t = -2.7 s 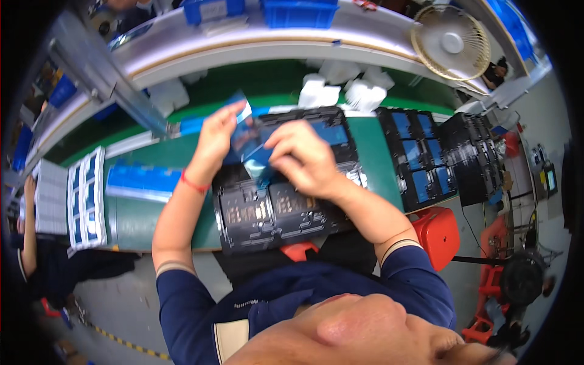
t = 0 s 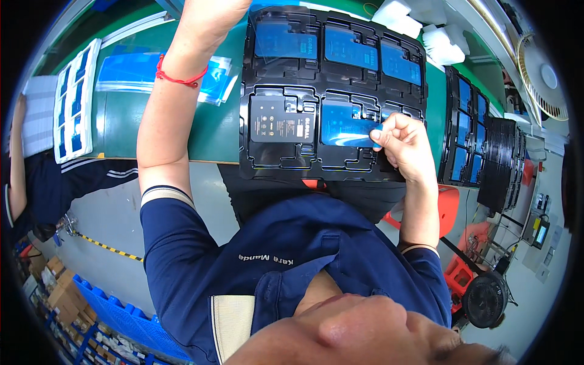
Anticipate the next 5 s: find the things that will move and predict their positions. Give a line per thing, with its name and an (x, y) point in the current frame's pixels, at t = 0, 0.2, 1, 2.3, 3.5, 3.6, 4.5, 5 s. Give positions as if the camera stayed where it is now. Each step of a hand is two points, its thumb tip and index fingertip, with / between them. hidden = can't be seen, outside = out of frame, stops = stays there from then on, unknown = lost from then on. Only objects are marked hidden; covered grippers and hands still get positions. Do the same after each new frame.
clear backing strip with blue films: (266, 32) (267, 32) (274, 33) (343, 32) (367, 44) (364, 38) (305, 39) (294, 17)
left hand: outside outside outside (349, 64)/(355, 56) (345, 72)/(346, 68) (340, 64)/(343, 60) outside outside
right hand: (373, 131)/(381, 138) (373, 133)/(381, 138) (367, 136)/(376, 121) (365, 67)/(375, 68) (361, 77)/(369, 80) (358, 75)/(367, 81) (377, 68)/(388, 72) (378, 131)/(381, 119)

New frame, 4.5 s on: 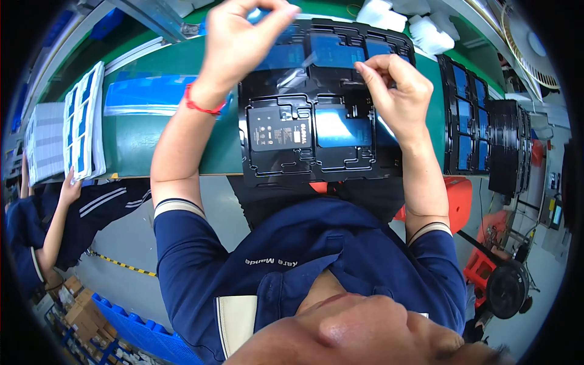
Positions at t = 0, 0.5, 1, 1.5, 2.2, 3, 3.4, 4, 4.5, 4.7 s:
clear backing strip with blue films: (287, 50) (273, 32) (273, 34) (276, 36) (274, 40) (275, 41) (275, 42) (276, 40) (262, 30) (284, 37)
left hand: (287, 9)/(288, 3) outside outside outside outside outside outside outside outside (275, 4)/outside
right hand: (361, 66)/(371, 69) (373, 128)/(374, 116) (371, 125)/(376, 121) (364, 134)/(368, 131) (365, 121)/(371, 124) (362, 123)/(367, 127) (360, 124)/(366, 127) (359, 124)/(365, 128) (400, 89)/(417, 73) (395, 58)/(404, 43)

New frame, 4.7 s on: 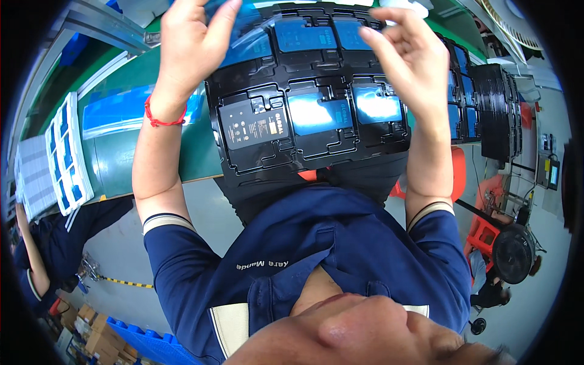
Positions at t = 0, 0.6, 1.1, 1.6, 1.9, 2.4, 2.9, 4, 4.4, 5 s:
clear backing strip with blue films: (242, 27) (281, 21) (293, 12) (297, 20) (278, 44) hidden hidden hidden hidden hidden
blue protective film: hidden hidden hidden (299, 21) (297, 24) (253, 112) (252, 123) (251, 125) (250, 125) (255, 126)
left hand: outside (285, 26)/(296, 17) (255, 6)/(235, 12) (283, 37)/(277, 28) (266, 14)/(257, 12) outside outside outside unknown
right hand: (365, 31)/(373, 14) (296, 39)/(295, 20) outside (304, 46)/outside (316, 23)/(323, 22) (289, 110)/(302, 113) (284, 120)/(297, 125) (283, 124)/(293, 129) (281, 129)/(290, 125) (397, 73)/(406, 76)

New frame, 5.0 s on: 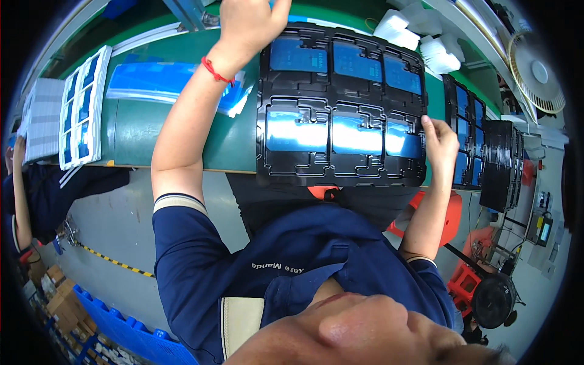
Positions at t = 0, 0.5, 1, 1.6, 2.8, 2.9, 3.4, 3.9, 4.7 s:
black plastic tray of batteries: (344, 103) (351, 105) (379, 105) (461, 144) (467, 134) stops
clear backing strip with blue films: hidden (326, 2) outside outside outside (364, 15) (339, 45) (359, 40) (344, 68)
blue protective film: (358, 136) (359, 134) (392, 139) (459, 150) (464, 131) stops
blue protective film: (297, 132) (292, 132) (325, 120) (459, 116) (464, 99) stops
blue protective film: hidden hidden hidden hidden hidden hidden hidden (434, 27) (390, 42)
left hand: outside (301, 19)/(296, 6) outside (289, 16)/(283, 4) (328, 34)/outside (337, 44)/(340, 1) (336, 43)/(341, 33) (329, 29)/(320, 44) (335, 48)/(333, 44)
right hand: (424, 116)/(430, 121) (433, 116)/(427, 110) (468, 144)/(464, 122) (470, 193)/(472, 190) (435, 89)/(451, 72) (382, 59)/(396, 26) (355, 49)/(358, 42) (433, 30)/(433, 23) (403, 47)/(406, 50)

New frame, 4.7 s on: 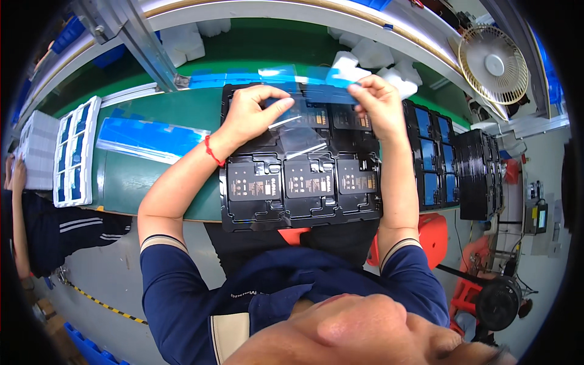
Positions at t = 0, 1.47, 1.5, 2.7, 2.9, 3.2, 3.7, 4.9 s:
clear backing strip with blue films: (297, 119) (289, 121) (289, 120) (286, 116) (287, 118) (291, 122) (290, 123) (272, 129)
blue protective film: (328, 89) (352, 115) (352, 115) (363, 120) (363, 120) (363, 120) (363, 120) hidden
blue protective film: (276, 80) (278, 85) (279, 85) (283, 78) (285, 85) (289, 87) (294, 92) (294, 89)
left hand: (287, 102)/(286, 97) (279, 102)/(284, 85) (279, 102)/(284, 85) (279, 103)/(276, 68) (283, 107)/(279, 69) (287, 107)/(286, 71) (288, 102)/(293, 71) (284, 89)/(280, 99)
right hand: (349, 88)/(353, 90) (365, 114)/(370, 116) (365, 114)/(369, 116) (289, 109)/(293, 100) (291, 108)/(294, 92) (296, 108)/(294, 94) (309, 96)/(306, 89) (310, 91)/(312, 80)

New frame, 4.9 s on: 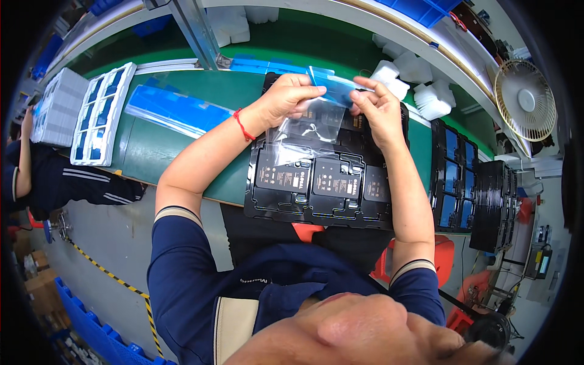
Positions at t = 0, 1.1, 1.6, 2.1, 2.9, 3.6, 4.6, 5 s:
clear backing strip with blue films: (308, 123) (257, 154) stops
blue protective film: (336, 89) (345, 112) stops
left hand: (326, 87)/(321, 95) (301, 169)/(307, 167) (301, 169)/(309, 166) (301, 169)/(311, 166) stops
right hand: (351, 93)/(354, 82) (363, 113)/(369, 116) (362, 114)/(369, 117) (361, 115)/(365, 118) (362, 120)/(368, 109) (360, 117)/(364, 111) (369, 116)/(368, 117) (358, 111)/(361, 115)

